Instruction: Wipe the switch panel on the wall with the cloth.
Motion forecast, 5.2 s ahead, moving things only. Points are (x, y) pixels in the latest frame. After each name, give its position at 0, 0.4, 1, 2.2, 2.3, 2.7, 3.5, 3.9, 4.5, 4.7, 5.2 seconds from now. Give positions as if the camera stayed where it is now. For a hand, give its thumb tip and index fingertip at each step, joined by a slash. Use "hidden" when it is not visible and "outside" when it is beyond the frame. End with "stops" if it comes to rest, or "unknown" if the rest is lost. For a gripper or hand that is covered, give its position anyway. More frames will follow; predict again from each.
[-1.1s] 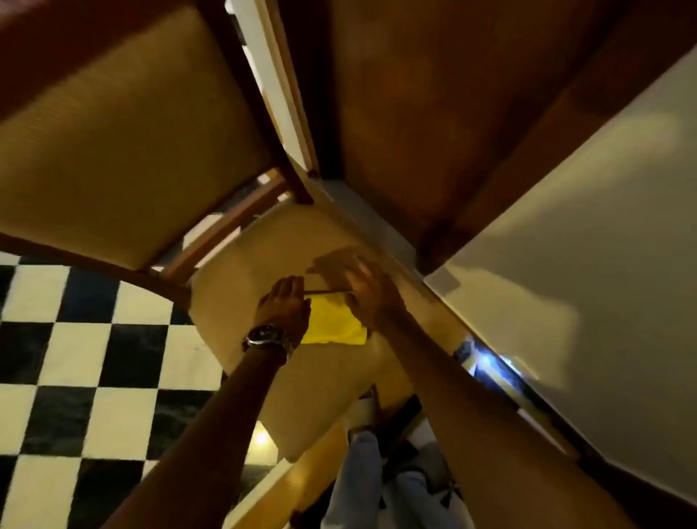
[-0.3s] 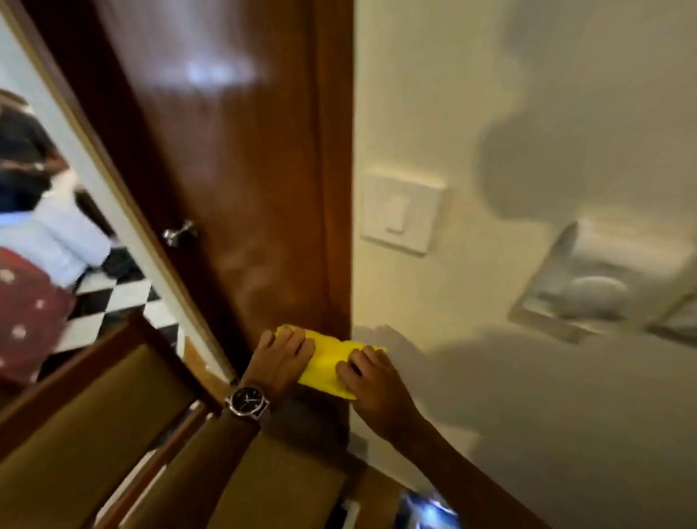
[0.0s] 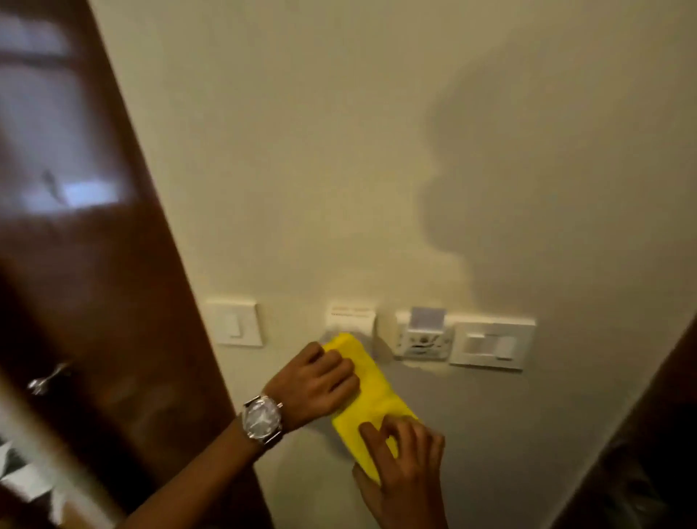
yellow cloth: (368, 404) (453, 376) (429, 354) (404, 369) (405, 371) (409, 374) (405, 357) (407, 363) (417, 378) (419, 366) (421, 369)
left hand: (349, 364)/(343, 374) (457, 336)/(449, 341) (418, 173)/(419, 105) (406, 173)/(405, 116) stops
right hand: (356, 468)/(361, 430) (414, 417)/(442, 377) (392, 362)/(434, 337) (377, 378)/(406, 350) (377, 384)/(406, 354) (378, 386)/(409, 354) (380, 359)/(409, 331) (383, 366)/(410, 334) (394, 384)/(422, 350) (395, 373)/(423, 340) (412, 369)/(436, 350)

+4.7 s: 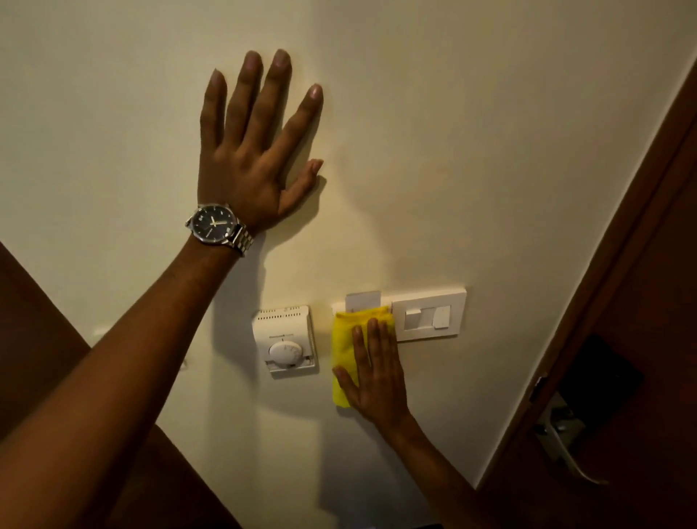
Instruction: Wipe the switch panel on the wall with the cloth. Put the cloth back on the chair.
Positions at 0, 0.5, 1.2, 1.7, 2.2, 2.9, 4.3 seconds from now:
yellow cloth: (360, 352) (362, 356) (363, 360) (364, 368) (366, 352) (364, 354) (288, 448)
left hand: (311, 150)/(301, 77) (311, 149)/(302, 79) (310, 149)/(303, 78) (312, 149)/(301, 79) (312, 150)/(302, 80) (311, 149)/(301, 79) (300, 482)/(256, 413)
right hand: (337, 365)/(361, 326) (354, 357)/(375, 332) (352, 356)/(376, 332) (354, 367)/(375, 343) (353, 337)/(382, 321) (350, 346)/(371, 331) (326, 404)/(329, 402)

